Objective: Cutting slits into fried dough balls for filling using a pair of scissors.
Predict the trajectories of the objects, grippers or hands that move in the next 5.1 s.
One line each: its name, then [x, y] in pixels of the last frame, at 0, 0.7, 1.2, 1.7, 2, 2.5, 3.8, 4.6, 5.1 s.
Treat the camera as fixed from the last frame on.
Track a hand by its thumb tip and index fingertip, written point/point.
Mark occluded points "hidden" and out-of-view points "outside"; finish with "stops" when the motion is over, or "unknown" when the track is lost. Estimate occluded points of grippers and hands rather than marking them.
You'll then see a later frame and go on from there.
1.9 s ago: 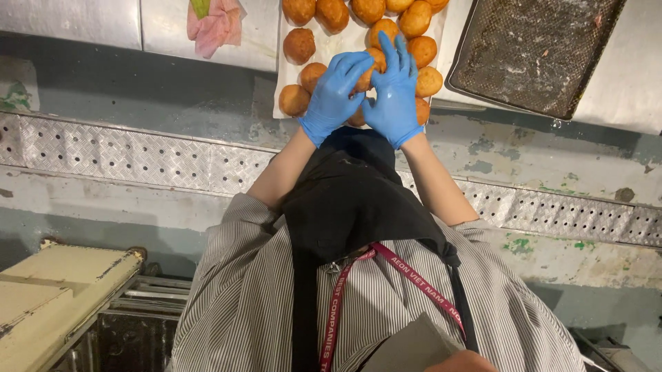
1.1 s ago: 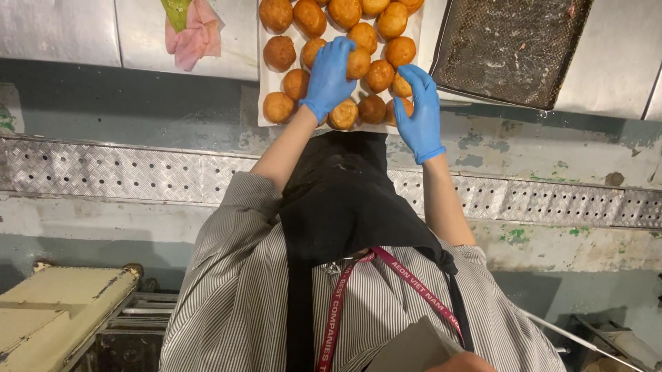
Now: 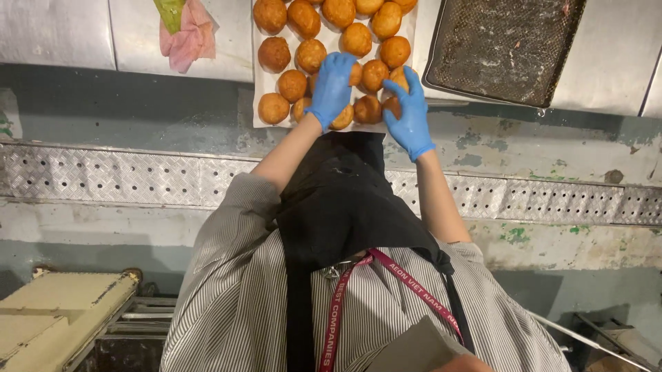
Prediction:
golden fried dough ball: [351, 73] hidden hidden hidden hidden hidden [400, 91] stops
golden fried dough ball: [374, 74] [379, 72] [360, 76] [366, 88] [370, 94] [375, 88] hidden [413, 97] [413, 97]
golden fried dough ball: [400, 80] [400, 80] [400, 80] [400, 80] [400, 80] [400, 80] [464, 101] [451, 120] [431, 95]
left hand: [344, 81]/[355, 61] [374, 85]/[382, 53] [364, 89]/[359, 57] [373, 105]/[348, 69] [380, 117]/[350, 68] [367, 103]/[371, 80] [406, 111]/[420, 84] [407, 119]/[415, 108] [405, 87]/[411, 85]
right hand: [386, 114]/[382, 86] [407, 106]/[415, 77] [382, 99]/[385, 67] [374, 109]/[389, 79] [383, 112]/[395, 93] [365, 114]/[379, 102] [413, 120]/[428, 95] [398, 138]/[400, 114] [444, 125]/[459, 98]

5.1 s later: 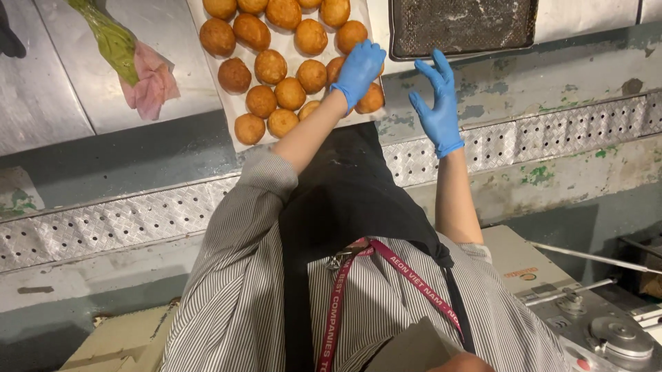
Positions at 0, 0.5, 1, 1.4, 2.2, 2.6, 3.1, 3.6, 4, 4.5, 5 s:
golden fried dough ball: [374, 68] [332, 113] stops
golden fried dough ball: [310, 37] [314, 40] [313, 57] [328, 67] [274, 85] stops
golden fried dough ball: [352, 36] [352, 36] [352, 36] [352, 36] [355, 42] [352, 54] [350, 77] [345, 61] [318, 85] stops
golden fried dough ball: [334, 10] [334, 10] [334, 10] [334, 10] [334, 10] [334, 10] [334, 10] [334, 10] [303, 51] [316, 55] [299, 87]
left hand: [371, 62]/[376, 58] [306, 46]/[304, 24] [323, 75]/[310, 48] [336, 80]/[326, 55] [346, 41]/[361, 28] [354, 81]/[348, 35] [357, 85]/[353, 61] [344, 61]/[350, 44] [287, 59]/[304, 27] [326, 72]/[310, 40] [318, 100]/[288, 79]
right hand: [410, 93]/[417, 60] [400, 88]/[407, 56] [338, 89]/[331, 55] [341, 95]/[336, 72] [394, 94]/[408, 55] [356, 84]/[368, 48] [358, 97]/[354, 77] [373, 104]/[369, 60] [373, 95]/[377, 52] [343, 84]/[327, 56] [322, 108]/[311, 76]

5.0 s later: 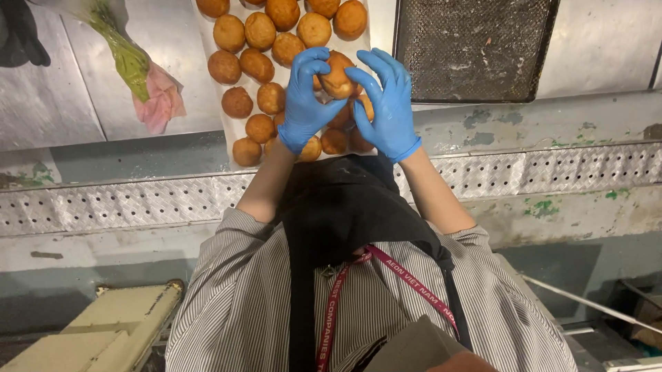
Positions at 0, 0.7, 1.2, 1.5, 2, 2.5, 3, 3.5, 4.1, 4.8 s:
golden fried dough ball: [338, 75] [364, 86] [358, 44] stops
golden fried dough ball: [289, 50] [289, 50] [304, 43] [306, 48] [294, 75] [307, 84] [293, 53] [276, 57] stops
oval fried dough ball: [257, 65] [257, 65] [257, 65] [257, 65] [257, 65] [257, 65] [257, 65] [261, 60] [263, 85] [262, 64]
left hand: [352, 91]/[327, 67] [362, 95]/[367, 78] [307, 56]/[294, 11] [312, 58]/[304, 33] [325, 80]/[304, 60] [334, 88]/[321, 69] [297, 52]/[302, 29] [282, 68]/[253, 39] [301, 89]/[269, 61] [277, 67]/[266, 43]
right hand: [357, 98]/[351, 66] [370, 124]/[366, 88] [398, 107]/[418, 67] [366, 96]/[366, 59] [329, 100]/[320, 75] [340, 105]/[325, 87] [339, 108]/[327, 71] [354, 108]/[348, 75] [316, 105]/[295, 82] [314, 106]/[302, 72]

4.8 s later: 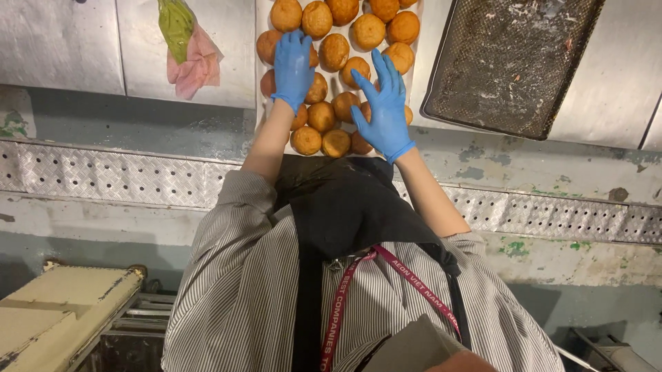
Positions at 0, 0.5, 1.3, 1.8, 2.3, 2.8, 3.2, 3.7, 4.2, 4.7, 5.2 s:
brown fried dough ball: [269, 46] [286, 46] [339, 79] [308, 56] [284, 55] stops
golden fried dough ball: [286, 14] [286, 14] [286, 14] [286, 14] [287, 15] [343, 55] [353, 66] [279, 14] [299, 17] stops
golden fried dough ball: [317, 20] [317, 20] [317, 20] [317, 20] [317, 20] [317, 20] [317, 20] [317, 20] [316, 13] [416, 62] [465, 83]
left hand: [312, 64]/[309, 38] [297, 61]/[280, 27] [341, 94]/[336, 61] [314, 70]/[308, 33] [286, 34]/outside [350, 75]/[342, 40] [360, 84]/[355, 52] [282, 21]/outside [320, 28]/outside [405, 79]/[418, 49] [442, 101]/[463, 72]
right hand: [352, 106]/[351, 71] [360, 104]/[360, 70] [346, 107]/[347, 74] [342, 124]/[340, 75] [359, 111]/[368, 62] [357, 101]/[355, 62] [367, 96]/[359, 76] [371, 106]/[387, 55] [394, 107]/[405, 67] [411, 106]/[418, 72] [459, 115]/[469, 90]

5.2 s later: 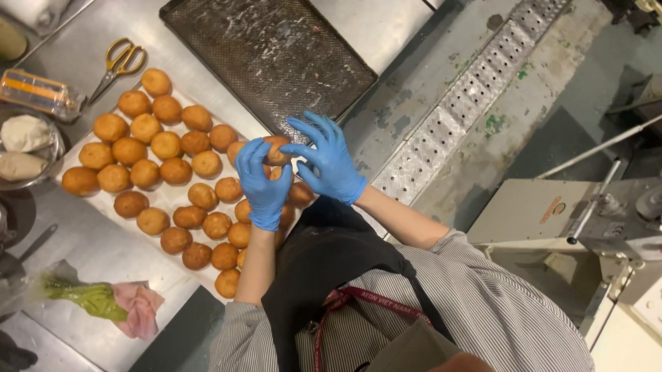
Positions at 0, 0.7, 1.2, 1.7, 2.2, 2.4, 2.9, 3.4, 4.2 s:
golden fried dough ball: [275, 151] [310, 140] [305, 152] [274, 167] [197, 174] [179, 176] [177, 187] stops
brown fried dough ball: [176, 172] [176, 172] [176, 172] [176, 172] [176, 172] [176, 172] [212, 152] [232, 173] [195, 153]
left hand: [287, 162]/[269, 144] [312, 154]/[299, 137] [298, 159]/[289, 144] [284, 180]/[267, 157] [205, 175]/[189, 162] [190, 182]/[171, 170] [228, 159]/[199, 145] [258, 172]/[230, 164] [203, 160]/[184, 143]
right hand: [300, 162]/[283, 148] [321, 161]/[308, 145] [309, 168]/[293, 148] [297, 179]/[277, 166] [285, 180]/[256, 155] [292, 174]/[266, 144] [278, 162]/[257, 133] [267, 178]/[244, 172] [280, 165]/[251, 138]

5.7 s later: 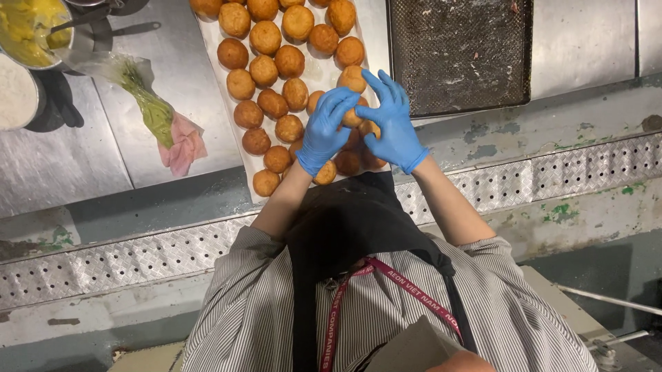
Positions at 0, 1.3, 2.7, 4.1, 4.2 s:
golden fried dough ball: [353, 112] hidden [320, 78] stops
brown fried dough ball: [324, 38] [355, 62] [351, 120] [358, 112] [363, 114]
left hand: [346, 118]/[356, 96] [359, 80]/[351, 45] [353, 128]/[349, 112] [366, 132]/[348, 88] [369, 145]/[348, 85]
right hand: [369, 132]/[353, 113] [393, 124]/[401, 88] [376, 137]/[355, 125] [365, 130]/[375, 93] [374, 122]/[379, 90]

